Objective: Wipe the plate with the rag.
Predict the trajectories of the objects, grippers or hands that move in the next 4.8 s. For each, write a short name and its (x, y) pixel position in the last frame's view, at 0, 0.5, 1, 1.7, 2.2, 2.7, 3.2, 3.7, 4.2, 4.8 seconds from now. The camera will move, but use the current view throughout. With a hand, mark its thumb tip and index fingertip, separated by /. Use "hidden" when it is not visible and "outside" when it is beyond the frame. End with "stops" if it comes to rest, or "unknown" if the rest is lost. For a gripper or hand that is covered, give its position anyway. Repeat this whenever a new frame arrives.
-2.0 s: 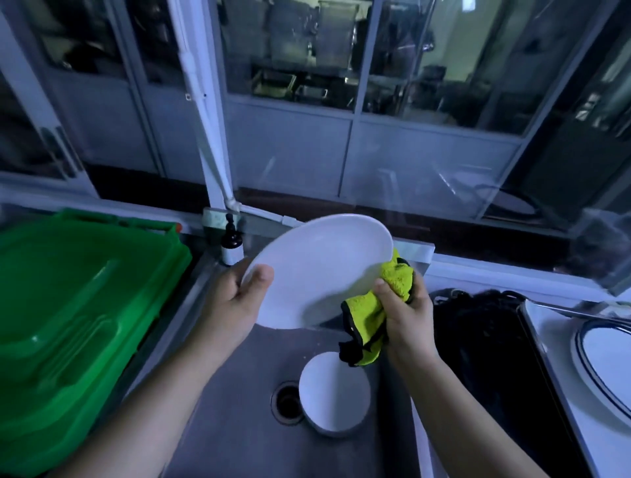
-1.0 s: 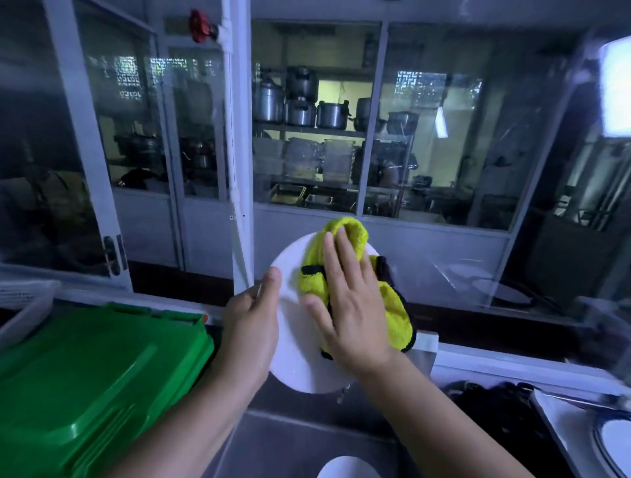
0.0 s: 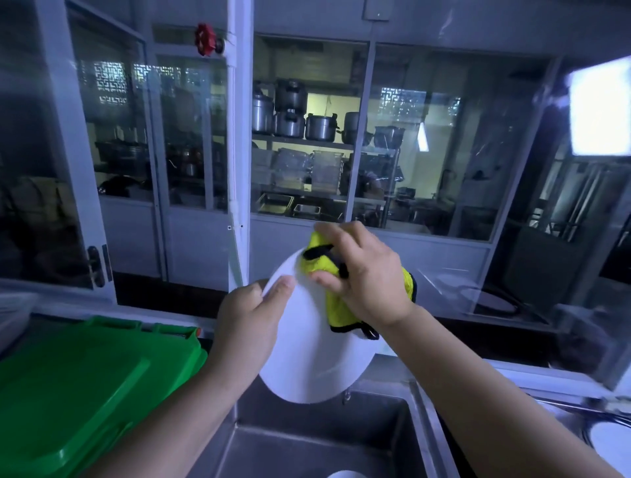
white plate: (317, 325) (330, 301) (342, 329) (343, 308) (351, 292) (358, 315) (352, 293) (352, 324) (349, 309) (349, 274)
yellow and black rag: (350, 286) (387, 310) (383, 290) (403, 305) (407, 299) (419, 318) (408, 324) (384, 303) (397, 312) (392, 328)
left hand: (287, 277)/(256, 315) (292, 288)/(301, 292) (336, 270)/(300, 295) (323, 266)/(329, 275) (320, 245)/(301, 279) (331, 271)/(348, 281) (309, 247)/(310, 286) (312, 270)/(325, 313) (301, 262)/(311, 302) (292, 255)/(317, 260)
right hand: (304, 267)/(318, 226) (371, 268)/(389, 265) (349, 285)/(351, 242) (374, 269)/(395, 262) (389, 258)/(406, 253) (395, 276)/(415, 276) (400, 281)/(423, 282) (330, 297)/(358, 244) (364, 314)/(381, 267) (392, 284)/(399, 286)

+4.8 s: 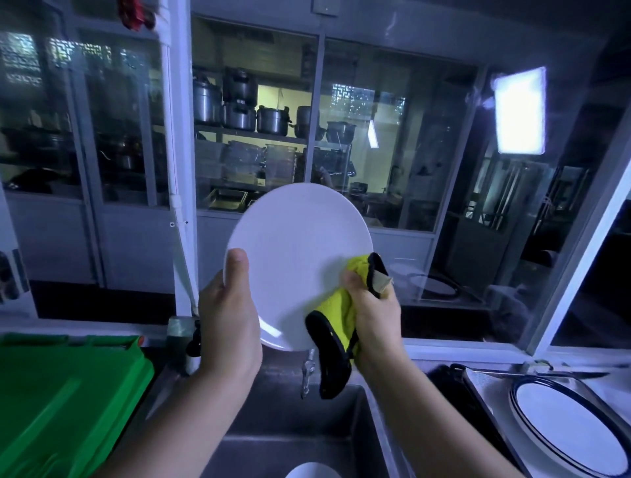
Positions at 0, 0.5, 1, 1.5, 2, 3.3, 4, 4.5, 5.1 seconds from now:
white plate: (299, 266) (308, 290) (294, 278) (305, 309) (309, 308) (315, 287) (322, 320) (334, 303) (341, 296)
yellow and black rag: (343, 317) (356, 314) (349, 338) (331, 320) (351, 309) (356, 335) (381, 312) (396, 323) (387, 335)
left hand: (236, 248)/(264, 253) (276, 263)/(292, 285) (247, 258)/(253, 266) (273, 273)/(286, 278) (273, 267)/(285, 271) (284, 286)/(295, 280) (317, 280)/(312, 294) (284, 276)/(299, 283) (304, 260)/(312, 273)
right hand: (342, 274)/(349, 275) (342, 310)/(354, 281) (331, 348)/(341, 307) (287, 322)/(300, 264) (326, 327)/(328, 273) (376, 277)/(357, 292) (353, 268)/(367, 271) (391, 263)/(389, 279) (400, 283)/(393, 284)

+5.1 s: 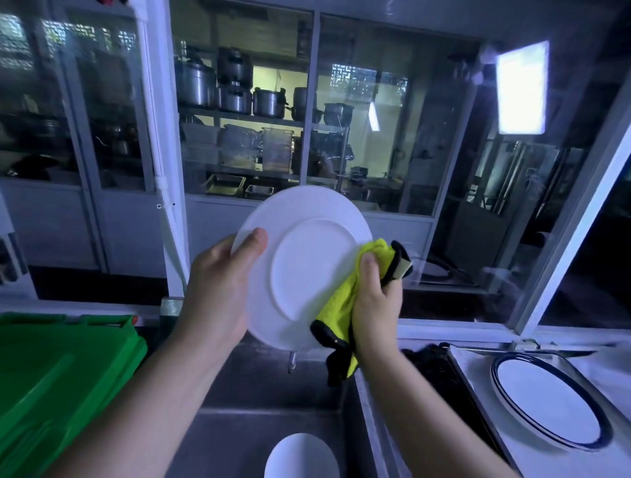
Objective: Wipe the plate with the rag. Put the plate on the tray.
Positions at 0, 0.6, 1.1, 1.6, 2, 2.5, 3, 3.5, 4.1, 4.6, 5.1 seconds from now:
white plate: (304, 267) (311, 293) (324, 324) (316, 282) (344, 336) (431, 366) outside outside outside outside outside
yellow and black rag: (352, 306) (346, 323) (374, 295) (368, 333) (409, 343) (505, 472) outside outside outside outside outside
left hand: (262, 230)/(272, 244) (278, 256)/(286, 258) (317, 288)/(311, 301) (293, 272)/(300, 282) (324, 292)/(327, 294) (420, 330)/(413, 345) outside outside outside outside outside
right hand: (364, 256)/(359, 258) (311, 324)/(303, 285) (339, 282)/(330, 238) (387, 276)/(371, 291) (405, 297)/(407, 323) (505, 415)/(501, 431) outside outside outside outside outside

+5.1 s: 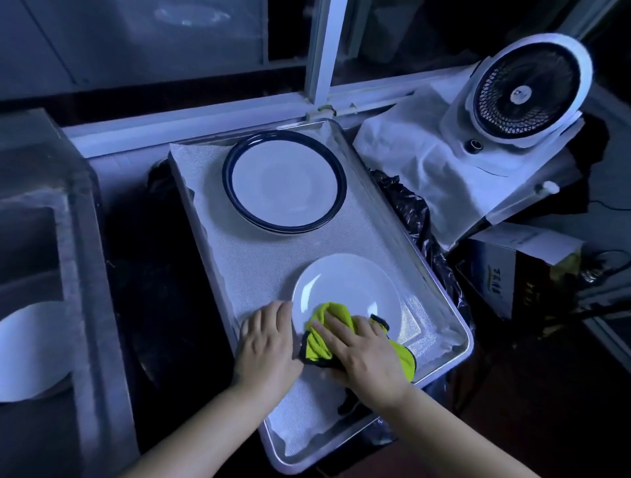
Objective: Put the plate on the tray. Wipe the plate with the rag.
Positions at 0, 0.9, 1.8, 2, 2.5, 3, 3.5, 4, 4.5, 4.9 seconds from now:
yellow and black rag: (350, 345) outside outside outside outside outside outside hidden hidden hidden
white plate: (32, 350) (32, 350) (23, 347) (27, 349) outside outside hidden hidden hidden hidden
left hand: (298, 378)/(286, 321) outside outside outside outside unknown
right hand: (321, 376)/(316, 324) outside outside outside outside outside unknown

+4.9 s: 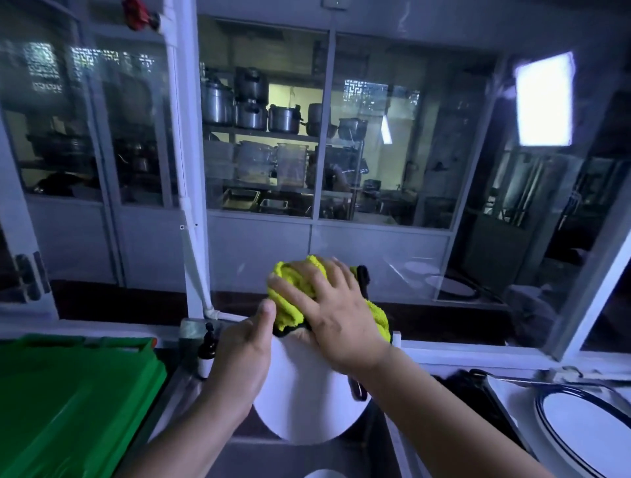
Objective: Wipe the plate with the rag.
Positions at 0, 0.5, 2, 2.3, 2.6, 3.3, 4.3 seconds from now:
yellow and black rag: (320, 304) (380, 338) (381, 325) (390, 343) (403, 358) (348, 336) (377, 358)
white plate: (312, 365) (319, 331) (321, 361) (327, 320) (338, 333) (339, 334) (313, 291)
left hand: (269, 293)/(275, 344) (284, 318)/(299, 316) (316, 292)/(275, 326) (275, 282)/(277, 317) (290, 300)/(311, 314) (287, 278)/(308, 304) (244, 268)/(269, 281)
right hand: (278, 323)/(273, 270) (361, 298)/(368, 284) (352, 309)/(354, 274) (379, 297)/(388, 292) (388, 309)/(399, 308) (287, 361)/(301, 288) (364, 304)/(363, 304)

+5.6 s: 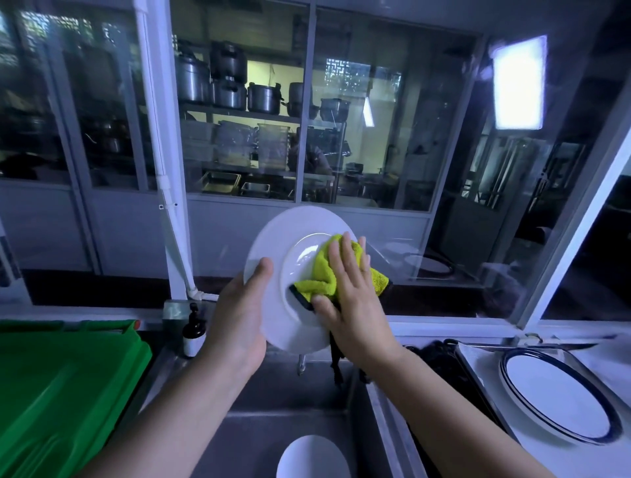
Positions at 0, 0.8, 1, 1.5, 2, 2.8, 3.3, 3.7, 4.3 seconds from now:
yellow and black rag: (337, 279) (327, 300) (321, 327) (333, 289) (351, 327) (345, 319) (329, 321) (259, 309) (277, 312)
white plate: (302, 279) (299, 294) (289, 291) (284, 308) (300, 283) (284, 268) (257, 310) (223, 313) (229, 340)
left hand: (269, 255)/(285, 253) (266, 256)/(278, 254) (253, 258)/(266, 254) (280, 278)/(290, 280) (257, 281)/(274, 266) (246, 234)/(257, 240) (220, 264)/(241, 273) (197, 269)/(207, 272) (212, 300)/(225, 300)
right hand: (312, 289)/(336, 238) (290, 322)/(281, 274) (298, 338)/(291, 307) (311, 255)/(306, 231) (363, 262)/(349, 283) (356, 242)/(345, 255) (318, 260)/(317, 274) (218, 317)/(238, 271) (266, 309)/(269, 267)

